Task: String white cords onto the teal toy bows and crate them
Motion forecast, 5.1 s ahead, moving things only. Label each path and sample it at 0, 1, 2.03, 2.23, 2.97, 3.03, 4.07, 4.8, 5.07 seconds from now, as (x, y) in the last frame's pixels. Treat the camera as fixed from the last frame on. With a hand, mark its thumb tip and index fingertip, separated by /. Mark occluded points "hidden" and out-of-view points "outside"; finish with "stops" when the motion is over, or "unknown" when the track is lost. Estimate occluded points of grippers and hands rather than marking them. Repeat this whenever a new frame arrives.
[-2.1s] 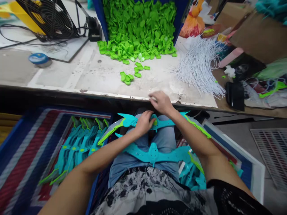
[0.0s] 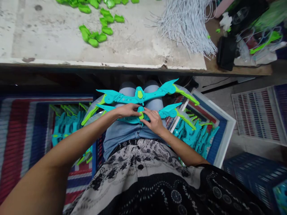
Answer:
teal toy bow with green tips: (140, 96) (140, 96) (135, 92) (133, 93) (141, 96) stops
teal toy bow with green tips: (141, 116) (139, 114) (134, 113) (133, 114) (137, 114) (137, 114) (136, 114) stops
white cord: hidden hidden hidden hidden (186, 84) (186, 85) (176, 85) (133, 137) (140, 133)
white cord: hidden hidden hidden hidden (194, 80) (194, 81) (187, 74) (187, 80) (187, 85)
left hand: (144, 116)/(144, 113) (143, 114)/(142, 112) (138, 100)/(137, 91) (136, 100)/(134, 91) (175, 124)/(173, 125) (177, 123)/(174, 124) (190, 123)/(188, 122) unknown
right hand: (141, 120)/(141, 112) (139, 120)/(140, 106) (185, 47)/(185, 43) (187, 52)/(187, 51) (196, 122)/(193, 122) (195, 122)/(192, 121) (190, 121)/(187, 119) (193, 126)/(189, 124) (204, 121)/(199, 123)

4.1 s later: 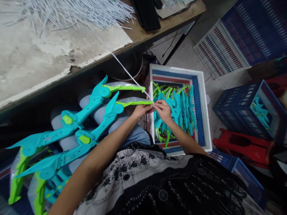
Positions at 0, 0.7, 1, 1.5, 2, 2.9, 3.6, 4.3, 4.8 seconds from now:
teal toy bow with green tips: (69, 121) (69, 121) (69, 121) (69, 121) (68, 121) (67, 123) (85, 114) (71, 117) (72, 116)
teal toy bow with green tips: (85, 140) (87, 141) (87, 141) (99, 139) (93, 146) stops
white cord: (128, 73) (118, 149) (120, 142) stops
white cord: (117, 60) (123, 66) (123, 72) (122, 63) (123, 62) (90, 124) (18, 147) (25, 147) (28, 145)
right hand: (154, 105)/(152, 104) (158, 108)/(156, 107) (161, 100)/(160, 104) (149, 89)/(148, 90) (146, 91)/(145, 93) (143, 94)/(145, 80) (57, 139)/(45, 138) (65, 123)/(52, 121) (66, 123)/(55, 120)

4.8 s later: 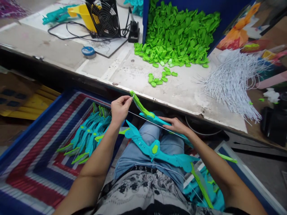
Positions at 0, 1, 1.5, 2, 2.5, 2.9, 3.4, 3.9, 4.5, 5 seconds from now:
teal toy bow with green tips: (166, 124) (169, 130) (166, 131) (173, 133) (174, 133) (178, 136) (178, 137) (172, 139) (170, 141) (170, 141)
teal toy bow with green tips: (155, 150) (155, 150) (155, 150) (155, 150) (155, 150) (155, 150) (155, 150) (155, 150) (159, 145) (158, 155)
white cord: (150, 165) (150, 165) (150, 165) (150, 165) (150, 165) (150, 165) (150, 165) (150, 165) (146, 162) (154, 171)
white cord: (166, 130) (162, 132) (143, 91) (183, 138) (186, 140) (190, 137) (188, 142) (177, 163) (162, 163) (162, 163)
left hand: (132, 98)/(132, 99) (133, 101)/(131, 99) (130, 107)/(134, 106) (124, 97)/(124, 97) (129, 98)/(128, 99) (129, 97)/(131, 96) (134, 100)/(134, 101) (121, 146)/(121, 143) (123, 170)/(119, 171) (133, 166)/(139, 164)
right hand: (164, 126)/(159, 118) (134, 97)/(132, 94) (151, 67)/(151, 71) (128, 104)/(129, 106) (129, 96)/(124, 94) (131, 96)/(127, 95) (136, 98)/(135, 101) (129, 125)/(126, 124) (116, 134)/(114, 129) (119, 142)/(115, 132)

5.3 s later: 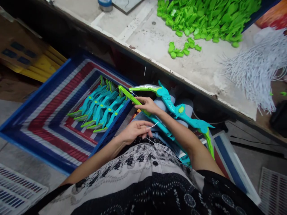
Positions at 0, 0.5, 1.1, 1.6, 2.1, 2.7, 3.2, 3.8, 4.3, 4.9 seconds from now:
white cord: (157, 142) (147, 131) (149, 127) (151, 127) (151, 128) (154, 126) (162, 128) (166, 134) (165, 132) (160, 132)
left hand: (152, 128)/(153, 126) (126, 93)/(125, 94) (129, 88)/(128, 89) (130, 86)/(127, 86) (131, 87)/(131, 83) (130, 87)/(130, 86) (130, 72)/(129, 71) (127, 75)/(126, 77) (126, 73)/(126, 75) (132, 81)/(132, 82)
right hand: (135, 108)/(132, 98) (138, 107)/(134, 98) (138, 106)/(135, 97) (138, 106)/(134, 97) (137, 97)/(135, 90) (147, 59)/(147, 64) (125, 85)/(125, 88) (129, 74)/(124, 75) (129, 74)/(125, 75) (134, 80)/(132, 84)

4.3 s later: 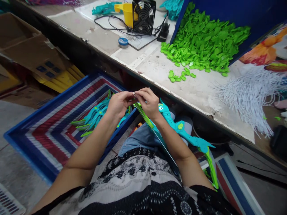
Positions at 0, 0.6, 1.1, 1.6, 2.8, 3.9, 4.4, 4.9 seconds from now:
teal toy bow with green tips: (180, 127) (180, 127) (182, 129) (178, 133) (116, 123) (97, 116) (94, 111) (94, 108)
teal toy bow with green tips: (162, 140) (165, 145) (170, 150) (174, 150) (111, 127) (94, 108) (89, 111) (89, 103)
white cord: (162, 144) (159, 145) (153, 145) (174, 144) (127, 105) (89, 111) (84, 107) hidden
white cord: hidden hidden (165, 136) (180, 116) (130, 100) (91, 115) (88, 108) hidden
left hand: (134, 94)/(134, 95) (139, 100)/(139, 100) (128, 118)/(130, 111) (157, 141)/(168, 142) (111, 128)/(114, 122) (97, 117)/(95, 116) (94, 112)/(90, 110) (105, 106)/(103, 105)
right hand: (137, 94)/(133, 95) (140, 99)/(138, 102) (166, 120)/(168, 114) (176, 127)/(172, 123) (189, 98)/(188, 87) unknown

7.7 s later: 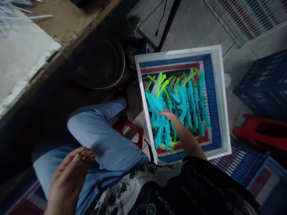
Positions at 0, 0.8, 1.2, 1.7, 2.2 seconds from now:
teal toy bow with green tips: (159, 116) outside (61, 193) (58, 186) (52, 163)
teal toy bow with green tips: (165, 119) (121, 164) (71, 214) outside outside
left hand: (84, 154)/(84, 149) outside (60, 207)/(66, 185) (64, 178)/(55, 163) (48, 165)/(39, 153)

